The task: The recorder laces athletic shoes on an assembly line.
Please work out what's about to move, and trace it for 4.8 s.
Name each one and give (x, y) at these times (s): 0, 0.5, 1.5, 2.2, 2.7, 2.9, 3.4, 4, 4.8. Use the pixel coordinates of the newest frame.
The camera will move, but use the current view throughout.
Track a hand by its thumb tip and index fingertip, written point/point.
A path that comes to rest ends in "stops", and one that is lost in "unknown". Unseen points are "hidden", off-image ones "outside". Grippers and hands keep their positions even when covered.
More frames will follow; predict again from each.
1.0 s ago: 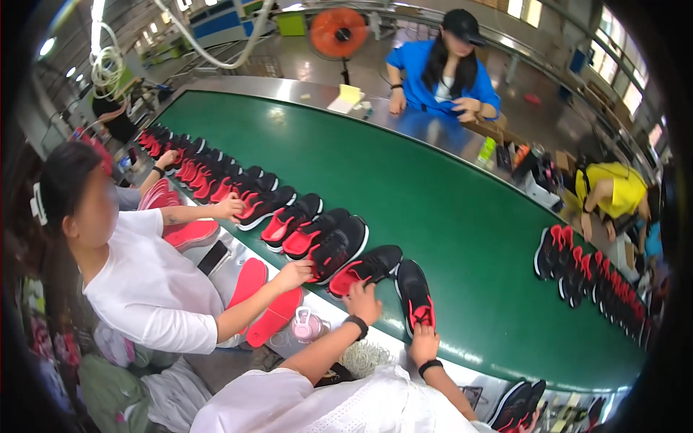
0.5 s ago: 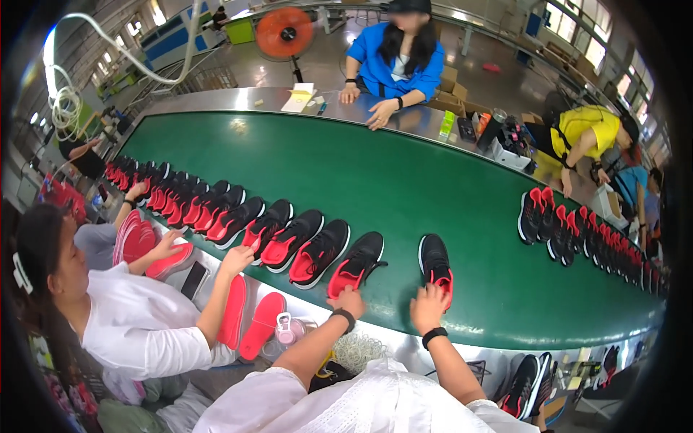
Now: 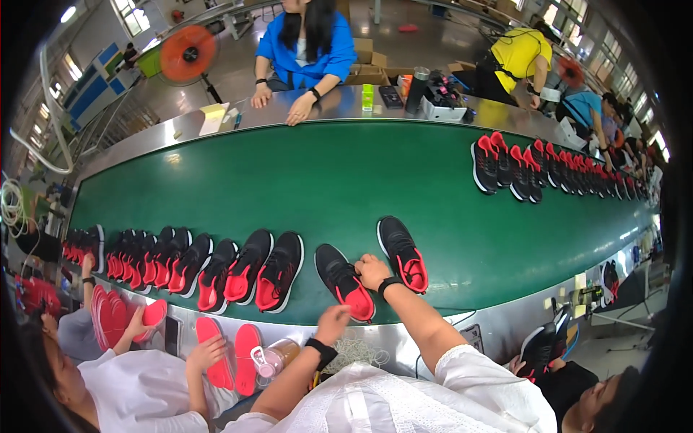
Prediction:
black sneaker with red lining: (344, 281) (347, 281) (338, 275) (356, 269) (361, 259) stops
black sneaker with red lining: (279, 271) (279, 271) (279, 271) (279, 271) (298, 276) (297, 281) (299, 277) (296, 271) (308, 261)
left hand: (348, 314)/(348, 307) (339, 307)/(342, 302) (341, 271)/(344, 264) (314, 305)/(306, 291) (337, 318)/(339, 311) (307, 296)/(307, 294) (312, 283)/(306, 275) (319, 295)/(321, 286) (301, 325)/(301, 319)
right hand: (362, 276)/(356, 266) (364, 273)/(363, 267) (353, 302)/(351, 298) (375, 302)/(377, 299) (310, 289)/(308, 272) (321, 293)/(317, 285) (324, 305)/(322, 302) (320, 310)/(321, 302) (271, 294)/(260, 289)

